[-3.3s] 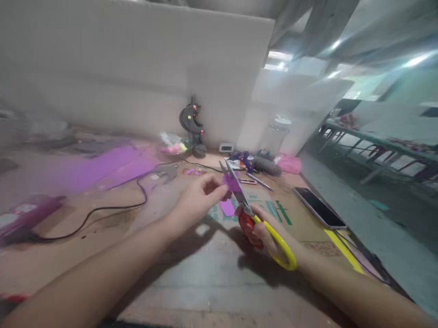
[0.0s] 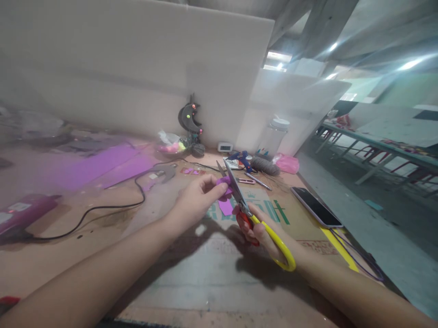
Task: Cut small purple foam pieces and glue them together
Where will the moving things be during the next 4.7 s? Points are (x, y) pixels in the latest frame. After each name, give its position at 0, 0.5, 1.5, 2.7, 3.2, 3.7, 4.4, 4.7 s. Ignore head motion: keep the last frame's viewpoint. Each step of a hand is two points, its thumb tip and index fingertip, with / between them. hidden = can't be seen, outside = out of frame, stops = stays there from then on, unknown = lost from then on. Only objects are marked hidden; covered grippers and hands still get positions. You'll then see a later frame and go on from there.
left hand: (231, 185)/(219, 192) (229, 184)/(221, 191) (222, 178)/(219, 183) (220, 176)/(218, 182) (221, 175)/(218, 182) (228, 184)/(224, 193) (233, 188)/(228, 201) (233, 187)/(228, 201)

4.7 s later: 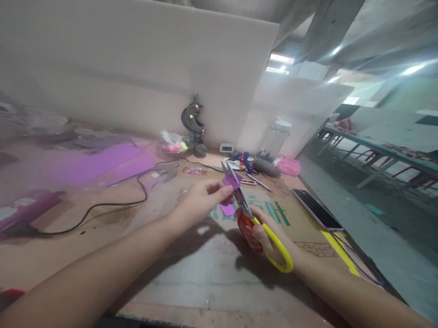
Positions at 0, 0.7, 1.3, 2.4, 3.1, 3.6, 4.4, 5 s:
small purple foam piece: (231, 182) (227, 181) (224, 182) (218, 173) (223, 181) (223, 180) stops
left hand: (235, 188)/(230, 201) (228, 182)/(228, 190) (224, 179)/(224, 187) (222, 173)/(219, 178) (228, 182)/(222, 188) (227, 180)/(222, 187) (224, 175)/(221, 182) (225, 179)/(223, 185)

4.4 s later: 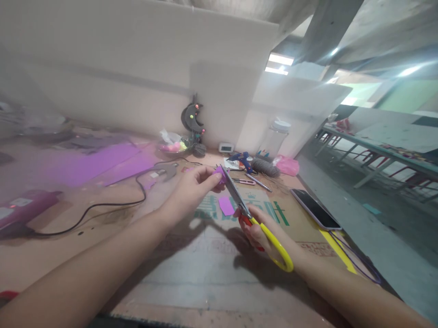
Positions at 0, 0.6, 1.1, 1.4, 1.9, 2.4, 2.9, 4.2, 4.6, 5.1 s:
small purple foam piece: (220, 175) (221, 176) (223, 177) (223, 177) (222, 177) (222, 177) (224, 176) (229, 181) stops
left hand: (223, 175)/(220, 181) (225, 179)/(222, 185) (226, 180)/(221, 189) (227, 180)/(221, 188) (225, 180)/(222, 188) (223, 180)/(219, 188) (223, 177)/(218, 187) (228, 182)/(223, 190) (227, 181)/(222, 188) (225, 179)/(221, 186)

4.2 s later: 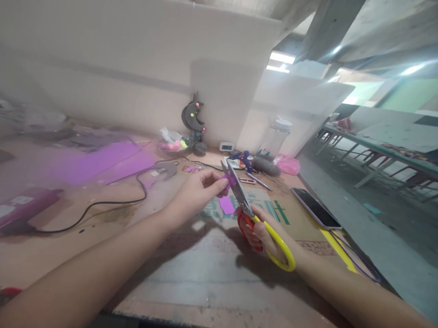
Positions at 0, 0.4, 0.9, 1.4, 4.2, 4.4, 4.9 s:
left hand: (229, 181)/(224, 189) (228, 180)/(223, 187) (226, 178)/(222, 185) (225, 175)/(221, 183) (229, 181)/(224, 188) (229, 181)/(223, 188) (222, 167)/(224, 183)

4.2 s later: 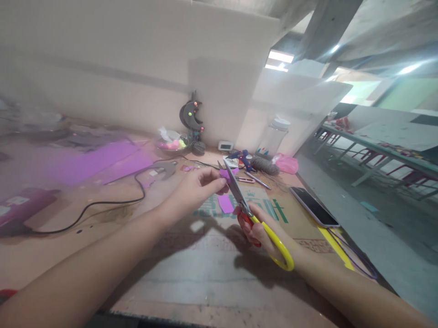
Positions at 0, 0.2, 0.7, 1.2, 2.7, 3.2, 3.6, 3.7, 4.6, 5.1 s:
left hand: (228, 180)/(222, 187) (228, 180)/(221, 187) (221, 166)/(222, 182) (223, 177)/(220, 186) (228, 180)/(222, 190) (229, 182)/(224, 192) (228, 180)/(223, 190) (227, 180)/(223, 190) (222, 177)/(219, 186) (223, 180)/(219, 189)

